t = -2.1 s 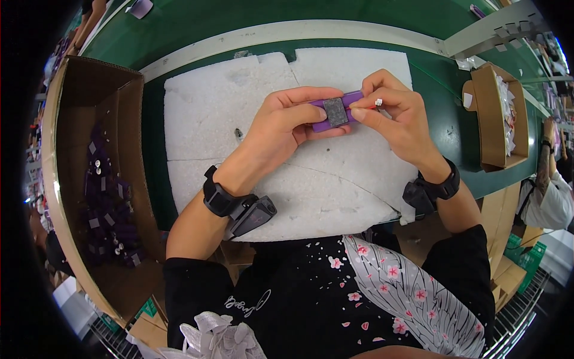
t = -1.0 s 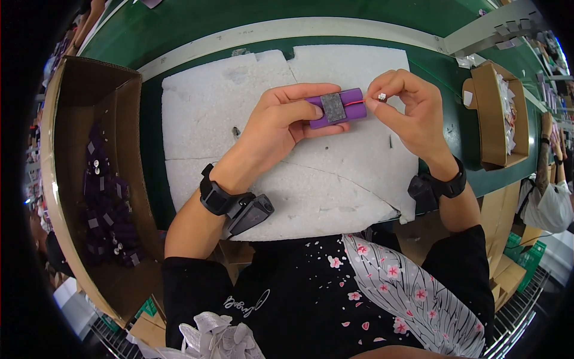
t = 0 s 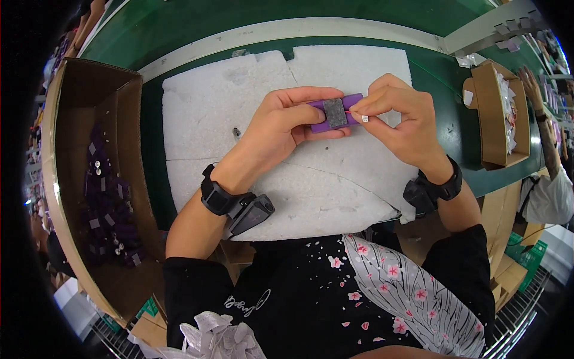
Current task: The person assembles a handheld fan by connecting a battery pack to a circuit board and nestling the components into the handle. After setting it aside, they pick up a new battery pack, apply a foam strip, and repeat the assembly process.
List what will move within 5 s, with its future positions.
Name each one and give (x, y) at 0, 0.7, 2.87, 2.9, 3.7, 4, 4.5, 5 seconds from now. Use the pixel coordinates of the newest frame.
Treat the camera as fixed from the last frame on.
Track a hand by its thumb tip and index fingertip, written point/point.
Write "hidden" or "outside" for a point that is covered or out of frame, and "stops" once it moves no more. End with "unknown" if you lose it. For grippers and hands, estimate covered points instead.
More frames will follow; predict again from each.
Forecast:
right hand: (364, 115)/(366, 114) (374, 110)/(371, 101) (372, 106)/(373, 102) (371, 106)/(373, 102) (369, 110)/(370, 106) (372, 107)/(372, 102) (368, 103)/(370, 98) (368, 99)/(367, 95)

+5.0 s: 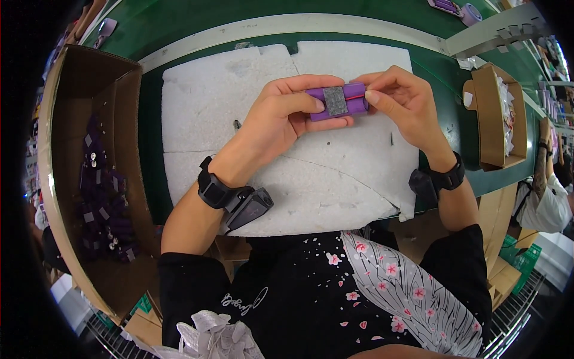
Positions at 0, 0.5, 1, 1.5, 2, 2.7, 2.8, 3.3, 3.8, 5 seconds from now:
purple battery pack with gray foam strip and wires: (336, 101) (337, 100) (337, 100) (336, 100) (336, 97) (314, 90) (312, 88) (302, 89) (305, 90) (318, 96)
left hand: (315, 103)/(343, 84) (316, 103)/(344, 84) (316, 102)/(344, 83) (316, 102)/(343, 84) (317, 100)/(344, 82) (295, 95)/(318, 74) (292, 93)/(316, 72) (282, 93)/(305, 73) (285, 94)/(308, 74) (297, 99)/(323, 80)
right hand: (370, 96)/(369, 92) (370, 96)/(369, 92) (370, 95)/(369, 92) (369, 96)/(368, 92) (372, 91)/(370, 87) (376, 79)/(375, 79) (378, 76)/(377, 76) (366, 78)/(364, 74) (362, 81)/(364, 77) (373, 90)/(379, 91)

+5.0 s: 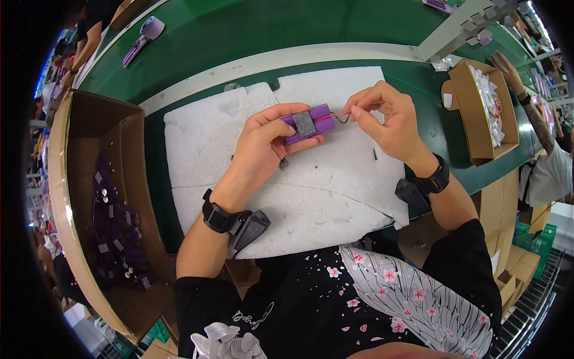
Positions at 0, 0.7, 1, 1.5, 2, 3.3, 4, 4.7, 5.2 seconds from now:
purple battery pack with gray foam strip and wires: (307, 124) (307, 125) (307, 125) (307, 124) (310, 126) (315, 129) stops
left hand: (288, 129)/(310, 108) (293, 127)/(311, 109) (291, 127)/(311, 109) (288, 131)/(310, 110) (291, 132)/(314, 111) (293, 135)/(321, 113) (300, 135)/(321, 114) stops
right hand: (356, 111)/(362, 111) (352, 117)/(355, 115) (350, 121)/(352, 118) (350, 118)/(350, 116) (347, 120)/(347, 116) (350, 123)/(350, 119) (350, 120)/(352, 119) stops

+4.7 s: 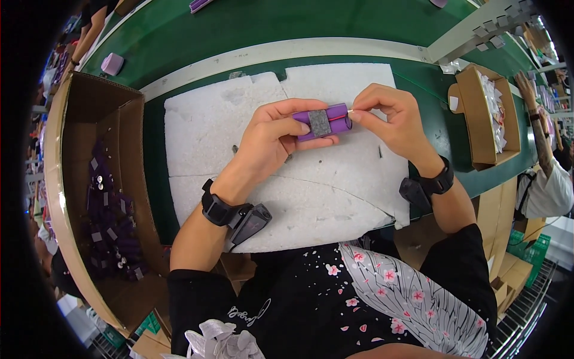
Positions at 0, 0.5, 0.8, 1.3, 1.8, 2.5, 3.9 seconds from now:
purple battery pack with gray foam strip and wires: (320, 123) (323, 125) (319, 121) (310, 114) (307, 112) (317, 119) (324, 128)
left hand: (302, 127)/(327, 106) (305, 128)/(329, 108) (300, 126)/(326, 105) (291, 120)/(315, 98) (288, 118)/(312, 94) (299, 123)/(323, 103) (308, 129)/(330, 116)
right hand: (356, 117)/(357, 114) (356, 115)/(357, 111) (356, 114)/(357, 111) (367, 106)/(369, 102) (371, 99)/(373, 96) (360, 108)/(359, 100) (343, 133)/(340, 123)

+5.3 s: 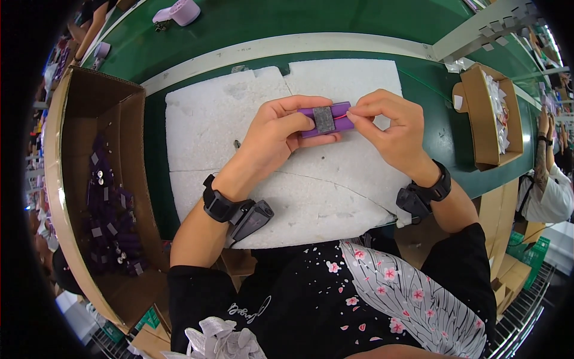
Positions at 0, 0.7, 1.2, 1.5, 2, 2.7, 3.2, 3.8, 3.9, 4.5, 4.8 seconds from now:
purple battery pack with gray foam strip and wires: (325, 119) (323, 116) (323, 114) (322, 113) (322, 117) (321, 119) (318, 118) (318, 113) (317, 113) (308, 104) (312, 99)
right hand: (354, 118)/(354, 113) (354, 113)/(351, 105) (357, 112)/(357, 105) (358, 110)/(358, 103) (356, 111)/(355, 107) (354, 116)/(354, 111) (347, 117)/(347, 113) (354, 111)/(353, 104) (354, 110)/(353, 104) (373, 91)/(372, 87) (376, 86)/(373, 82)

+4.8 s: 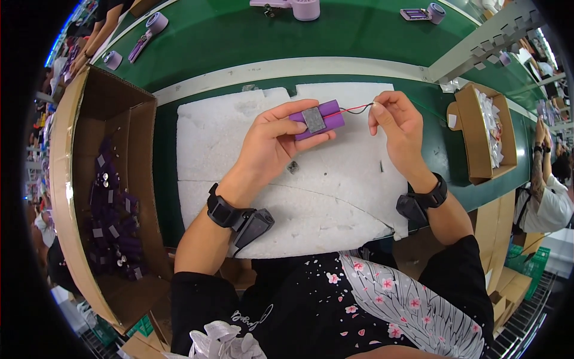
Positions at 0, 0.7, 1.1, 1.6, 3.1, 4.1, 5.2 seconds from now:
purple battery pack with gray foam strip and wires: (316, 119) (257, 75) (265, 70) (268, 65) (363, 139) (358, 148) (359, 145)
lilac handheld fan body with attached circuit board: (291, 4) (291, 4) (322, 4) (332, 112) (339, 124) stops
left hand: (298, 126)/(318, 103) (257, 84)/(253, 65) (261, 69)/(259, 58) (257, 71)/(259, 58) (326, 145)/(324, 135) (316, 149)/(330, 144) (331, 137)/(332, 137)
right hand: (375, 108)/(372, 104) (358, 48)/(362, 26) (335, 11)/outside (335, 79)/(340, 44) (342, 142)/(338, 128) (342, 150)/(344, 142) (342, 143)/(342, 134)

